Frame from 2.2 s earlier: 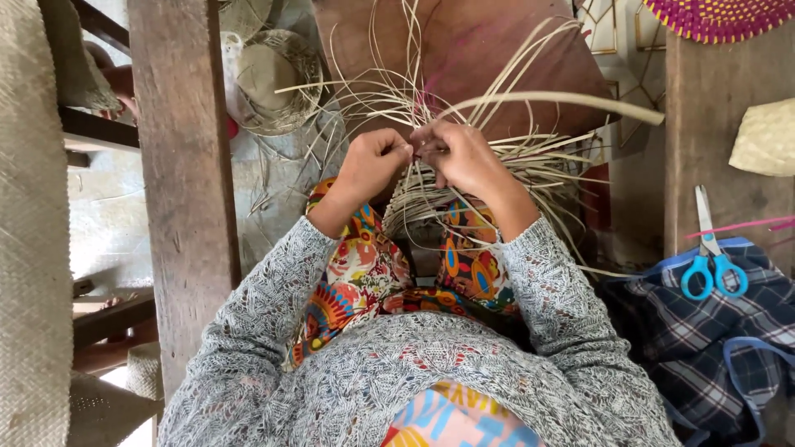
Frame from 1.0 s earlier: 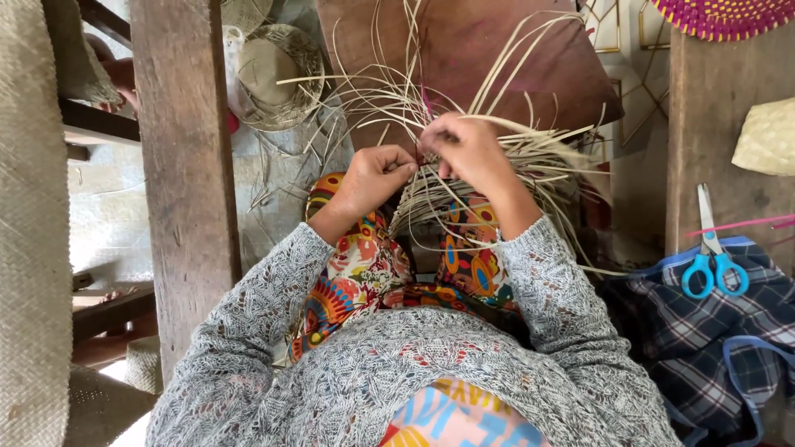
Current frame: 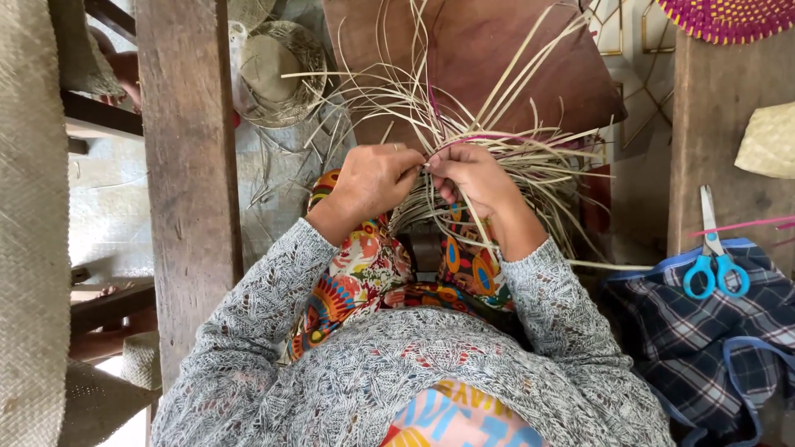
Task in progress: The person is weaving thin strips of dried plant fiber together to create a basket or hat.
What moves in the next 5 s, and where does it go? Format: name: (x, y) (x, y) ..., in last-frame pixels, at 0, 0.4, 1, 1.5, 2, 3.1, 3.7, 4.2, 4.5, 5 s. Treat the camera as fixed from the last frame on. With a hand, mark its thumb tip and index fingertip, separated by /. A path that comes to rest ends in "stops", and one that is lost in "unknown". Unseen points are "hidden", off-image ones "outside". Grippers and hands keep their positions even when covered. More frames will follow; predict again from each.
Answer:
left hand: (417, 169)/(415, 171) (421, 166)/(420, 165) (414, 161)/(416, 158) (422, 163)/(418, 164) (422, 165)/(422, 164) (425, 157)/(428, 155) (423, 158)/(416, 165) (422, 165)/(408, 169) (410, 156)/(414, 158) (419, 159)/(426, 157)
right hand: (432, 167)/(432, 167) (468, 133)/(448, 125) (417, 150)/(414, 145) (432, 144)/(431, 139) (440, 156)/(435, 167) (456, 166)/(448, 160) (428, 158)/(424, 145) (426, 155)/(418, 156) (422, 160)/(419, 157) (428, 152)/(426, 150)

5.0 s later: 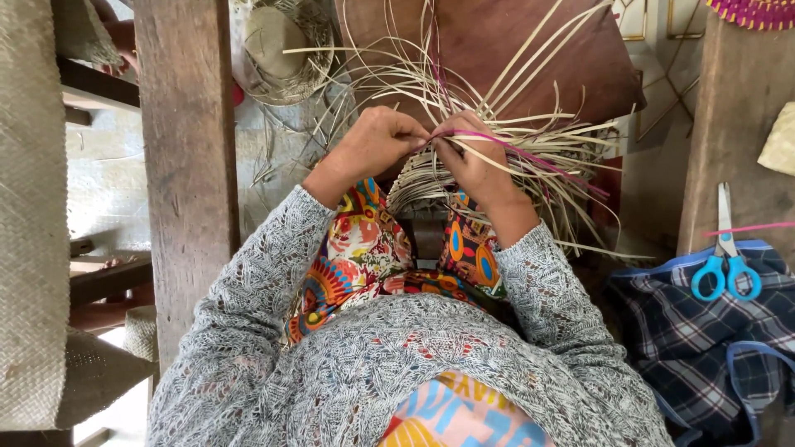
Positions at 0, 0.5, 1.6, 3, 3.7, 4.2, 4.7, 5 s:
left hand: (425, 143)/(432, 141) (429, 144)/(435, 140) (429, 144)/(426, 144) (431, 130)/(432, 128) (434, 136)/(436, 131) (433, 136)/(429, 138) (441, 137)/(441, 129) (432, 139)/(433, 133)
right hand: (435, 136)/(432, 133) (432, 136)/(433, 133) (534, 135)/(535, 134) (430, 155)/(431, 155) (445, 152)/(440, 150) (474, 124)/(472, 135) (442, 123)/(440, 122) (446, 151)/(445, 149)

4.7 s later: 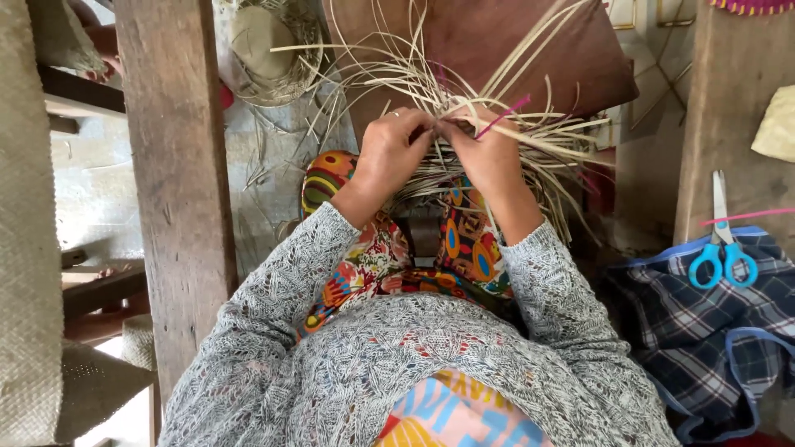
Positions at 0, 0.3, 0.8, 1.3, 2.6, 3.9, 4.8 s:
partly woven fiber basket with loose strips: (447, 149) (444, 150) (446, 152) (449, 150) (454, 152) (444, 165) (446, 158)
left hand: (435, 135)/(435, 128) (425, 138)/(427, 132) (427, 139)/(419, 139) (433, 137)/(425, 138) (428, 131)/(417, 148) (400, 134)/(399, 125) (426, 143)/(421, 144)
right hand: (435, 122)/(433, 121) (441, 150)/(439, 148) (446, 142)/(445, 147) (465, 125)/(458, 123) (778, 144)/(639, 207) (395, 125)/(372, 88) (440, 137)/(432, 137)

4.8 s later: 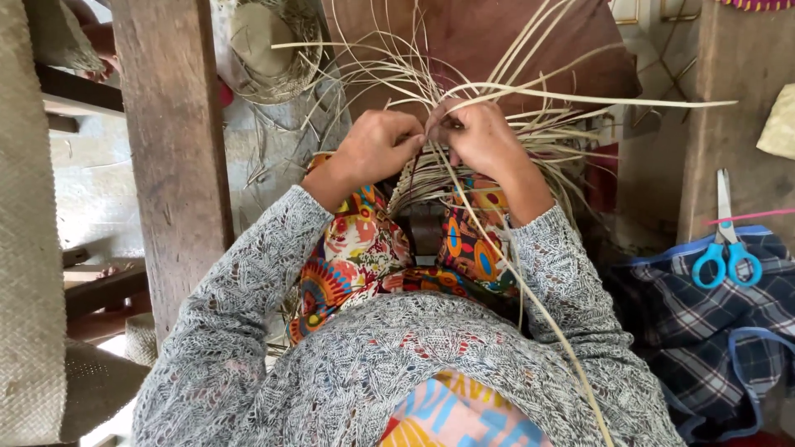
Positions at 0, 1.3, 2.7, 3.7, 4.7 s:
partly woven fiber basket with loose strips: (445, 156) (479, 196) (474, 211) (476, 203) (439, 173)
left hand: (425, 141)/(420, 142) (484, 241)/(484, 242) (482, 316)/(486, 316) (422, 296)/(432, 319) (424, 160)/(420, 168)
right hand: (439, 135)/(431, 135) (504, 219)/(501, 224) (514, 250)/(517, 230) (509, 220)/(504, 217) (450, 203)/(448, 207)

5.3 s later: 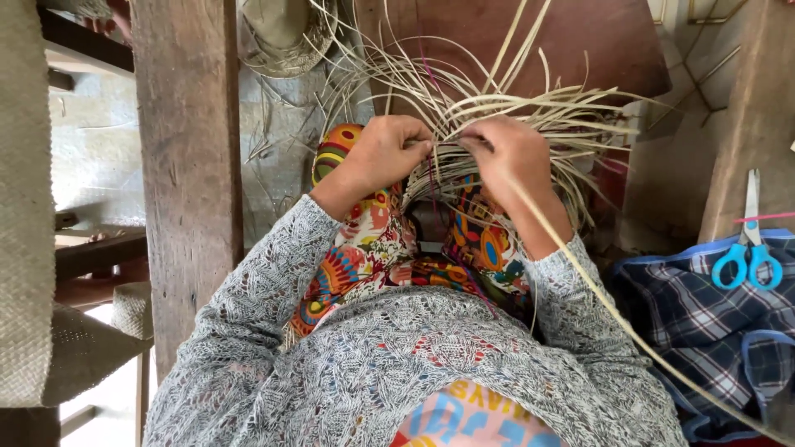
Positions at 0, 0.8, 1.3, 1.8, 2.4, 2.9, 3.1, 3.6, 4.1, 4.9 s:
left hand: (432, 148)/(434, 147) (432, 143)/(445, 138) (434, 145)/(444, 142) (432, 147)/(435, 147) (438, 151)/(437, 146) (442, 150)/(440, 148) (439, 147)/(437, 148) (443, 147)/(437, 148) (435, 143)/(432, 145) (437, 134)/(448, 131)
right hand: (459, 141)/(462, 135) (448, 145)/(451, 141) (450, 136)/(448, 138) (442, 170)/(445, 163) (433, 168)/(443, 160) (445, 159)/(450, 146) (448, 158)/(448, 153) (456, 139)/(453, 144) (449, 129)/(446, 130) (460, 124)/(461, 121)

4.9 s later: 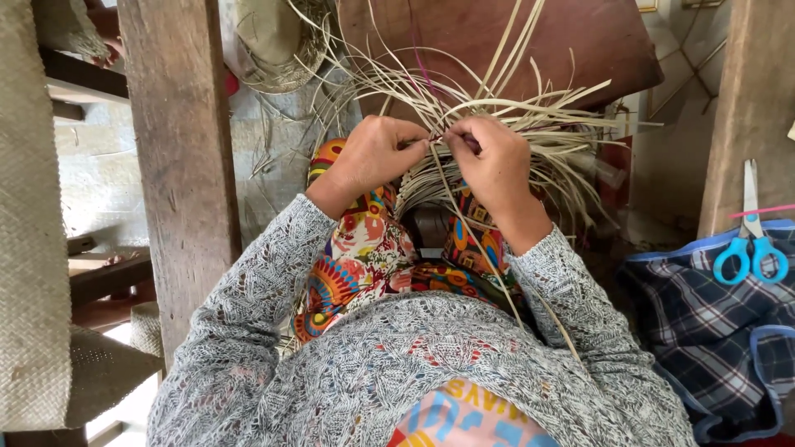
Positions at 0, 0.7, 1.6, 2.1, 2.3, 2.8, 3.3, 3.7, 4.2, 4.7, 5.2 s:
left hand: (424, 145)/(435, 141) (430, 149)/(429, 145) (429, 135)/(422, 149) (432, 145)/(433, 143) (431, 140)/(427, 138) (431, 134)/(435, 125) (426, 127)/(424, 124) (435, 132)/(427, 126) (423, 124)/(416, 122) (432, 124)/(423, 128) (431, 125)/(431, 128)
right hand: (446, 134)/(446, 131) (483, 145)/(490, 145) (437, 158)/(435, 169) (439, 159)/(439, 158) (439, 155)/(433, 151) (447, 135)/(448, 112) (445, 123)/(453, 125) (446, 126)/(450, 132) (432, 103)/(439, 97) (451, 111)/(450, 108) (464, 132)/(467, 130)

